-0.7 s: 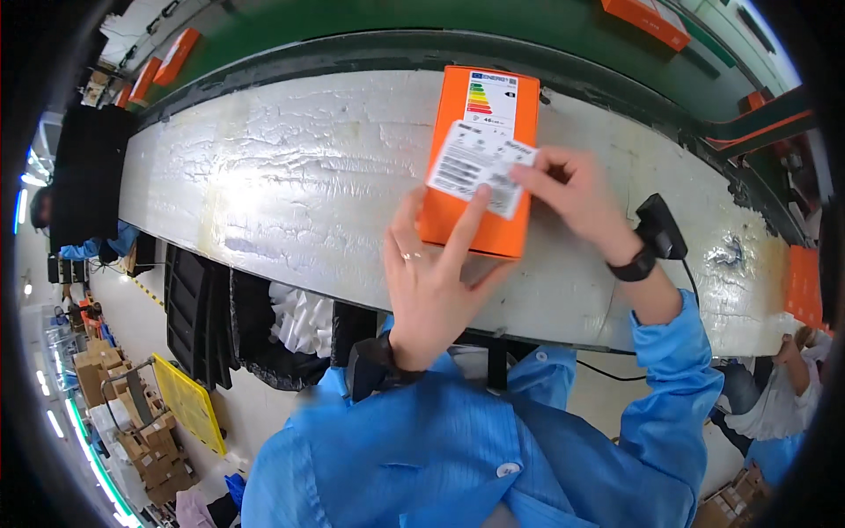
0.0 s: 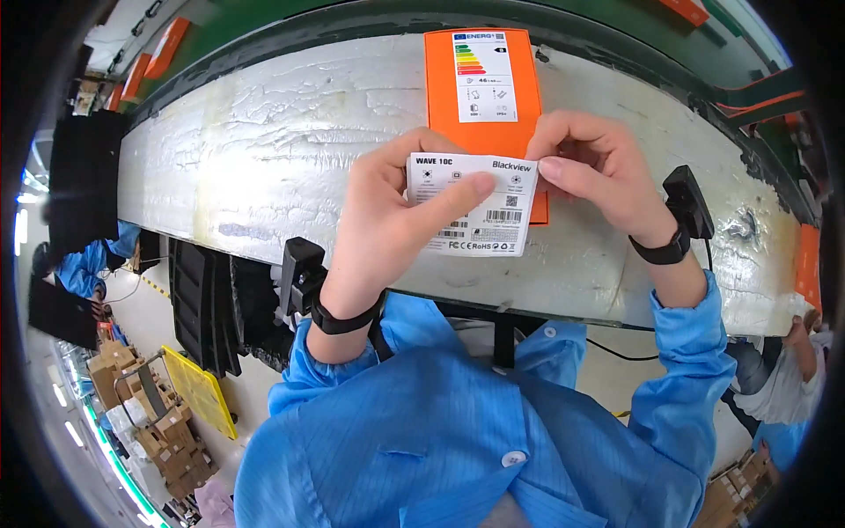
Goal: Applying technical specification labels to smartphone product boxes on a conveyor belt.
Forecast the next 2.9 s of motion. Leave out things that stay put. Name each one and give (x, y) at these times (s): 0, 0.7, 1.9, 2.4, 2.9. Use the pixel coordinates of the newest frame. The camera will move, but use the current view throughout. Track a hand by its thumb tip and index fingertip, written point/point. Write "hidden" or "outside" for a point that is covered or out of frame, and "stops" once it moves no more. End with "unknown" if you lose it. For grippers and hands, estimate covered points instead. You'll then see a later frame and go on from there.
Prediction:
white Blackview specification label: (471, 205) (408, 229) (499, 160) (501, 171) (499, 168)
left hand: (487, 184)/(472, 175) (410, 226)/(379, 243) (440, 178)/(437, 177) (446, 186)/(443, 185) (448, 178)/(447, 182)
right hand: (544, 169)/(537, 168) (482, 217)/(484, 214) (550, 167)/(554, 171) (546, 170)/(554, 184) (545, 166)/(553, 184)

